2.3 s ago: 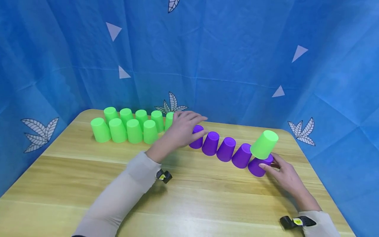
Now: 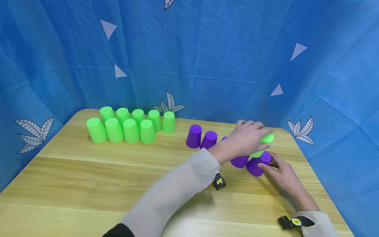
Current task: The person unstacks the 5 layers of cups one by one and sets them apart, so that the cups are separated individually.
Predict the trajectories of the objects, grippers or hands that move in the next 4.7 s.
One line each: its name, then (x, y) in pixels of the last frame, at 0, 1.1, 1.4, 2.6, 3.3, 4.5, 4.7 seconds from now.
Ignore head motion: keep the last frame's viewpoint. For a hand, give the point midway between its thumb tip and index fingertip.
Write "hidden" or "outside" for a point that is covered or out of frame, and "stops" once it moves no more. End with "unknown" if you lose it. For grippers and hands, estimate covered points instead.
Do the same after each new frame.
green plastic cup: (263, 145) (202, 133) (185, 130) (165, 133) stops
left hand: (272, 138) (210, 125) (192, 122) (171, 125) (169, 125) (202, 129) (202, 129)

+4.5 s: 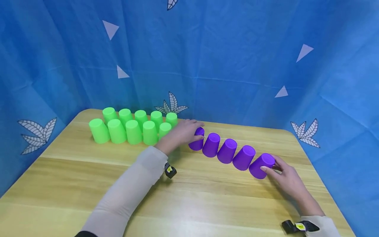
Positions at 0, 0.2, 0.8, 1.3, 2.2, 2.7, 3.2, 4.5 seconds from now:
purple plastic cup: (197, 139) (197, 139) (174, 138) (135, 143) (93, 147) (88, 144) stops
left hand: (205, 131) (204, 131) (179, 131) (139, 134) (97, 133) (91, 132) (95, 125) (207, 135)

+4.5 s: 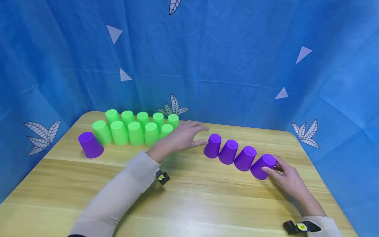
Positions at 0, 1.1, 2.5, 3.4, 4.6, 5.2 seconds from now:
purple plastic cup: (213, 146) (208, 146) (150, 147) (112, 144) (109, 150) (109, 150)
left hand: (209, 136) (215, 139) (154, 139) (119, 136) (127, 132) (180, 137)

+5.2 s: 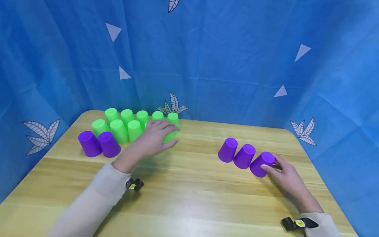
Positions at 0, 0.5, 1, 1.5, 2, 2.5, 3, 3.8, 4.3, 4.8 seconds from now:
purple plastic cup: (227, 150) (227, 150) (228, 150) (226, 151) (211, 149) (187, 148) (163, 145) (134, 141) (129, 144) (127, 146)
left hand: (180, 136) (219, 138) (235, 141) (234, 143) (219, 142) (192, 141) (167, 137) (137, 131) (133, 134) (130, 136)

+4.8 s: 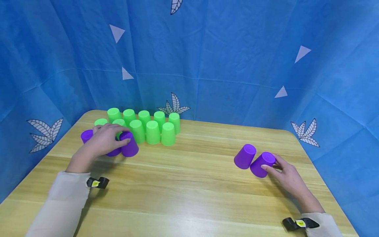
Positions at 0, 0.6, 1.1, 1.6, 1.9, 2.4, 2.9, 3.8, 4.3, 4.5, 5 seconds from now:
purple plastic cup: (245, 157) (245, 157) (245, 157) (245, 157) (245, 157) (246, 157) (243, 160) (201, 155) (175, 152) (165, 150) (147, 144)
left hand: (132, 135) (141, 135) (173, 143) (212, 149) (231, 150) (250, 150) (250, 153) (209, 148) (181, 145) (171, 143) (152, 138)

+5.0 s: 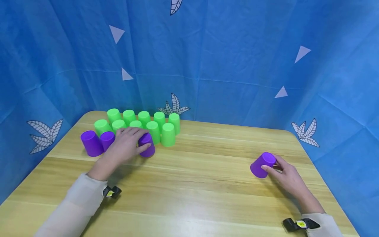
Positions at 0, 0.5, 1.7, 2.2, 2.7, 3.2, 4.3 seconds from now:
purple plastic cup: (263, 165) (263, 165) (258, 165) (237, 158) (206, 153) (182, 151) hidden
right hand: (265, 160) (264, 160) (260, 158) (239, 151) (207, 148) (182, 144) unknown

